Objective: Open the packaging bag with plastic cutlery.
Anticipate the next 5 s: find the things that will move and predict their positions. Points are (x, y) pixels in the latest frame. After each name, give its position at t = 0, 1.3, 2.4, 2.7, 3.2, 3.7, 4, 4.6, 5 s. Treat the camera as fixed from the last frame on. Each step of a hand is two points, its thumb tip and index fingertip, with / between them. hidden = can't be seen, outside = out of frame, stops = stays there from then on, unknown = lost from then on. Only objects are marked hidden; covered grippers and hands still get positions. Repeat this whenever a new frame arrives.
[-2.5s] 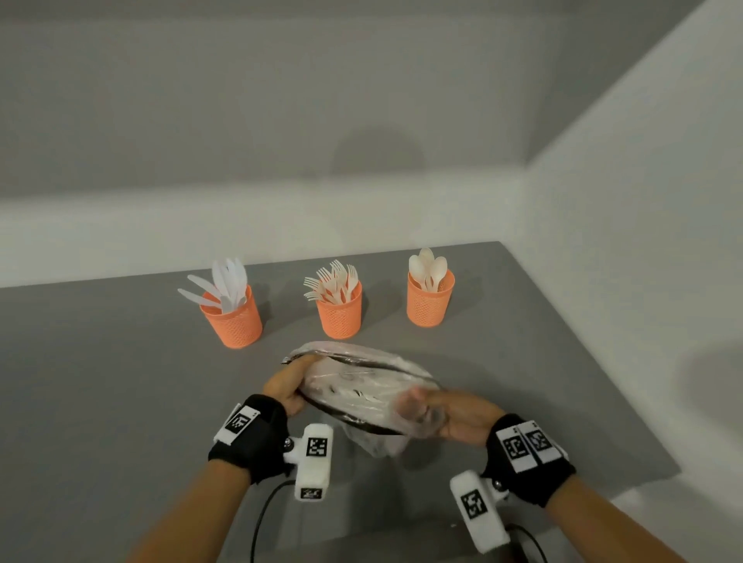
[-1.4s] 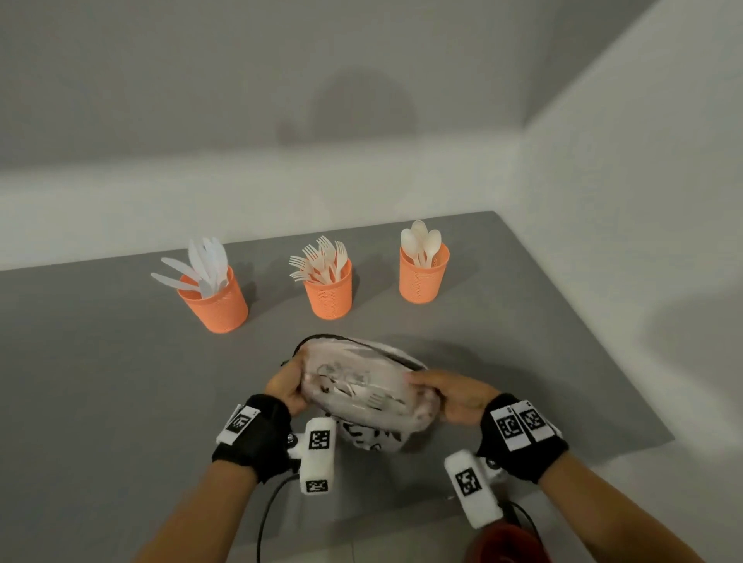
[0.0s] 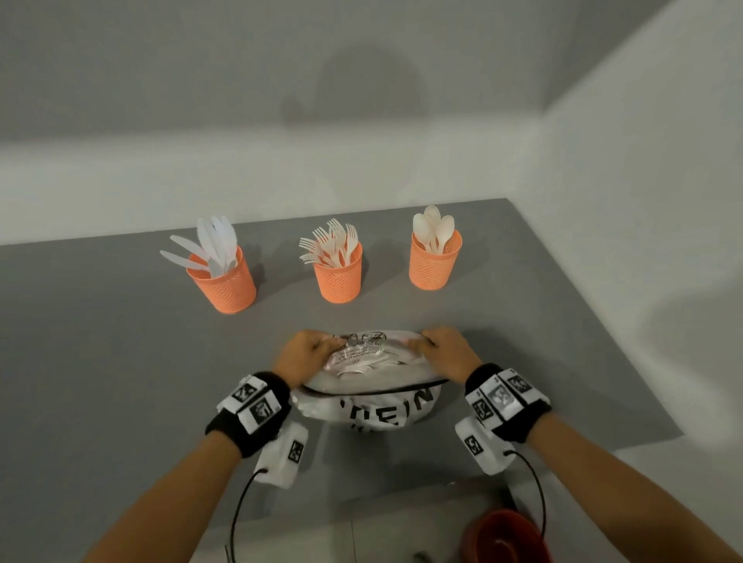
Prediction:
translucent printed plastic bag: (369, 381) (357, 383) (355, 388) (361, 353) (360, 359) (363, 353) (365, 354) (362, 360) (366, 364)
left hand: (341, 337)/(326, 361) (345, 338)/(333, 354) (316, 336)/(309, 359) (318, 291)/(321, 312) (330, 337)/(309, 322) (304, 302)/(318, 328) (308, 311)/(299, 317) (307, 383)/(304, 344) (320, 363)/(305, 351)
right hand: (405, 338)/(432, 353) (384, 359)/(393, 398) (383, 336)/(391, 363) (388, 282)/(402, 312) (382, 350)/(401, 325) (401, 300)/(392, 316) (404, 312)/(410, 318) (413, 382)/(404, 331) (410, 389)/(405, 332)

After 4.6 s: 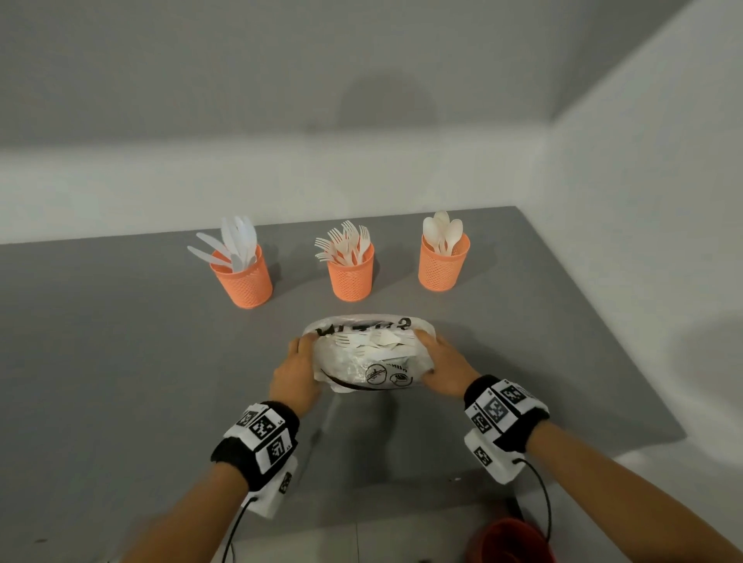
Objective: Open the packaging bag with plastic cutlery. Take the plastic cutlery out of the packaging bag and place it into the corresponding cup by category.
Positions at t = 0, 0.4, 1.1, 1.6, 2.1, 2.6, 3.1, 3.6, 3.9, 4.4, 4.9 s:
translucent printed plastic bag: (371, 353) (375, 357) (365, 354) (371, 353) (369, 348) (365, 354) (366, 356) (366, 356) (355, 350) stops
bunch of white plastic forks: hidden hidden hidden hidden hidden (356, 345) (364, 340) (375, 304) (396, 283) (391, 278) (404, 263)
left hand: (319, 372)/(317, 336) (331, 353)/(318, 342) (323, 369)/(323, 327) (326, 351)/(325, 312) (329, 350)/(322, 308) (324, 361)/(316, 321) (321, 356)/(312, 320) (323, 347)/(316, 316) (353, 321)/(353, 310) (391, 328)/(375, 323) (399, 324)/(395, 311)
right hand: (420, 374)/(412, 327) (417, 380)/(412, 326) (384, 365)/(376, 326) (378, 381)/(372, 337) (373, 376)/(370, 330) (373, 373)/(368, 340) (368, 360)/(371, 337) (361, 322)/(362, 312) (378, 277)/(376, 272) (368, 275)/(371, 269) (380, 273)/(388, 265)

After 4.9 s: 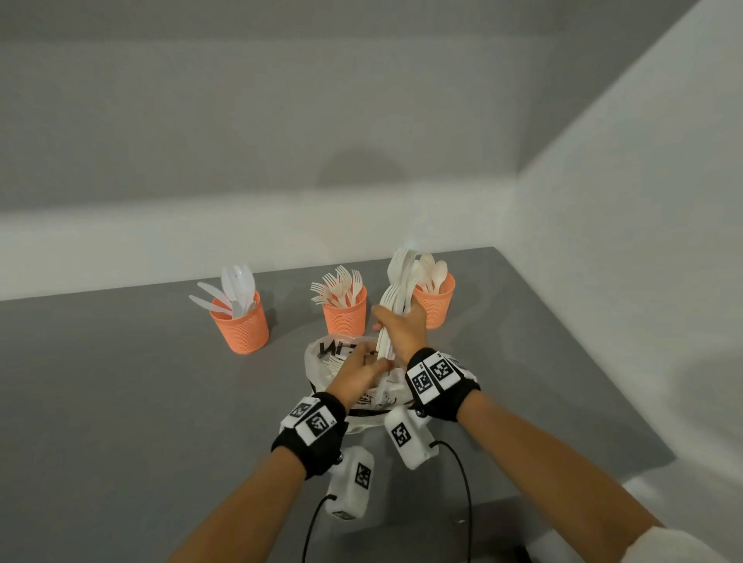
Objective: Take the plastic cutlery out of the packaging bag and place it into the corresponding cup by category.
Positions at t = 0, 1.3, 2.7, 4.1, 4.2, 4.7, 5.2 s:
bunch of white plastic forks: (396, 302) (397, 308) (368, 326) (375, 322) (372, 320) (370, 322) (368, 325)
left hand: (395, 360)/(390, 348) (385, 369)/(379, 368) (327, 312)/(331, 307) (354, 269)/(357, 289) (356, 274)/(359, 298) (343, 274)/(350, 290) (343, 279)/(347, 296)
right hand: (375, 312)/(381, 304) (375, 329)/(381, 327) (347, 337)/(349, 332) (353, 329)/(351, 324) (357, 332)/(344, 325) (356, 316)/(351, 325) (349, 329)/(346, 328)

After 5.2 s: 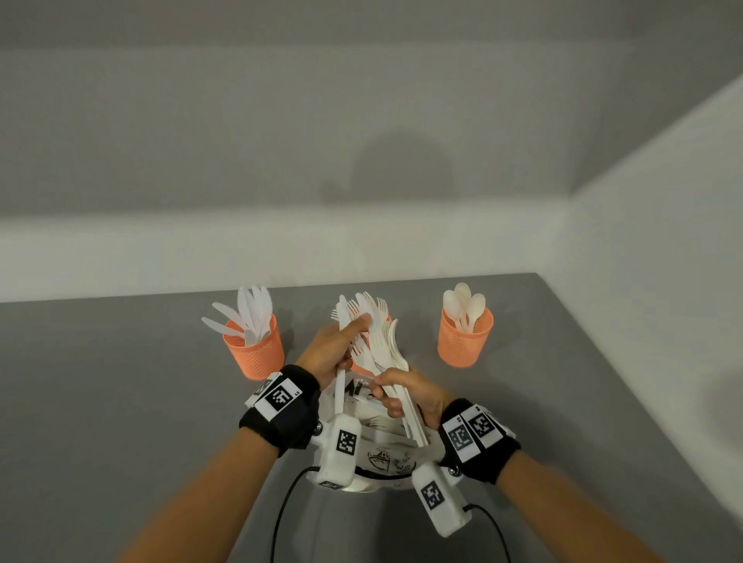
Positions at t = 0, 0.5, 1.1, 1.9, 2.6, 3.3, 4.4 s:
bunch of white plastic forks: (391, 374) (392, 377) (386, 377) (395, 362) (396, 361) (384, 369) (404, 363)
bunch of white plastic knives: (342, 348) (344, 339) (332, 332) (188, 249) hidden hidden hidden
left hand: (366, 316)/(370, 336) (373, 318)/(374, 337) (355, 314)/(363, 336) (191, 220)/(204, 247) (219, 264)/(238, 273) (380, 335)/(389, 355) (410, 339)/(410, 331)
right hand: (370, 377)/(367, 375) (378, 385)/(373, 388) (373, 382)/(372, 390) (369, 359)/(356, 358) (369, 350)/(359, 351) (360, 367)/(358, 374) (376, 380)/(378, 382)

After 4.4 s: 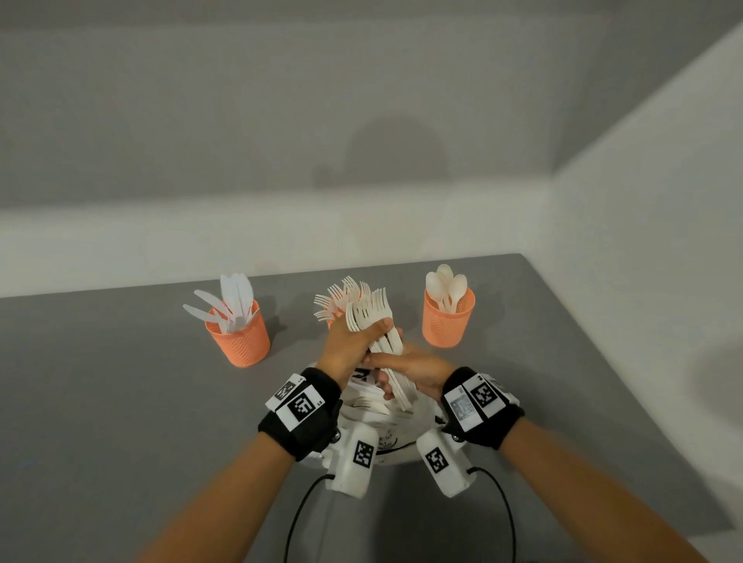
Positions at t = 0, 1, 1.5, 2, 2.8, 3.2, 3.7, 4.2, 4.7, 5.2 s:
translucent printed plastic bag: (378, 423) (378, 423) (378, 423) (378, 423) (361, 421) stops
bunch of white plastic forks: (383, 342) (330, 265) (350, 297) hidden hidden hidden hidden hidden hidden hidden
bunch of white plastic spoons and forks: hidden hidden hidden hidden (362, 391) (362, 396) (365, 376) (383, 314) (385, 318) (345, 343)
left hand: (389, 319)/(389, 312) (332, 238)/(326, 239) (357, 285)/(346, 264) (349, 293)/(344, 272) (310, 387)/(328, 364) (305, 389)/(324, 365) (309, 389)/(323, 368) (325, 350)/(348, 366) (352, 336)/(383, 364) (372, 330)/(378, 336)
right hand: (356, 360)/(358, 361) (379, 417)/(387, 390) (380, 432)/(374, 397) (375, 427)/(377, 393) (358, 421)/(367, 382) (361, 420)/(362, 391) (359, 393)/(357, 376) (360, 291)/(368, 317) (356, 329)/(353, 331) (327, 369)/(327, 376)

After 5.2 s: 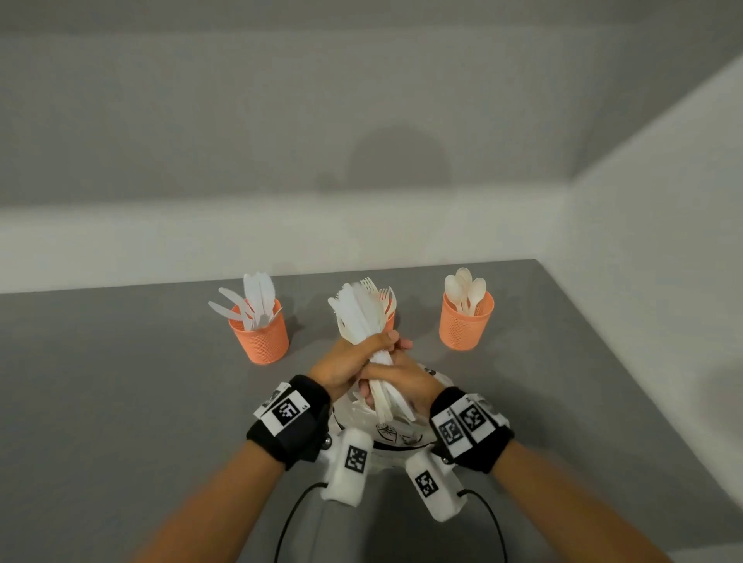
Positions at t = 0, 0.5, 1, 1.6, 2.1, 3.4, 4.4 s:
bunch of white plastic spoons and forks: (371, 342) (392, 332) (395, 330) (404, 332) (400, 334) (397, 337) (393, 340)
bunch of white plastic knives: hidden hidden (371, 348) (366, 327) (369, 322) (178, 251) (247, 298)
left hand: (400, 329)/(403, 336) (381, 318)/(367, 311) (366, 322)/(373, 329) (394, 326)/(389, 330) (386, 325)/(391, 322) (185, 215)/(193, 249) (230, 285)/(239, 271)
right hand: (354, 368)/(354, 374) (363, 352)/(368, 359) (375, 337)/(367, 352) (387, 348)/(378, 343) (385, 357)/(380, 348) (383, 337)/(382, 352) (377, 340)/(389, 365)

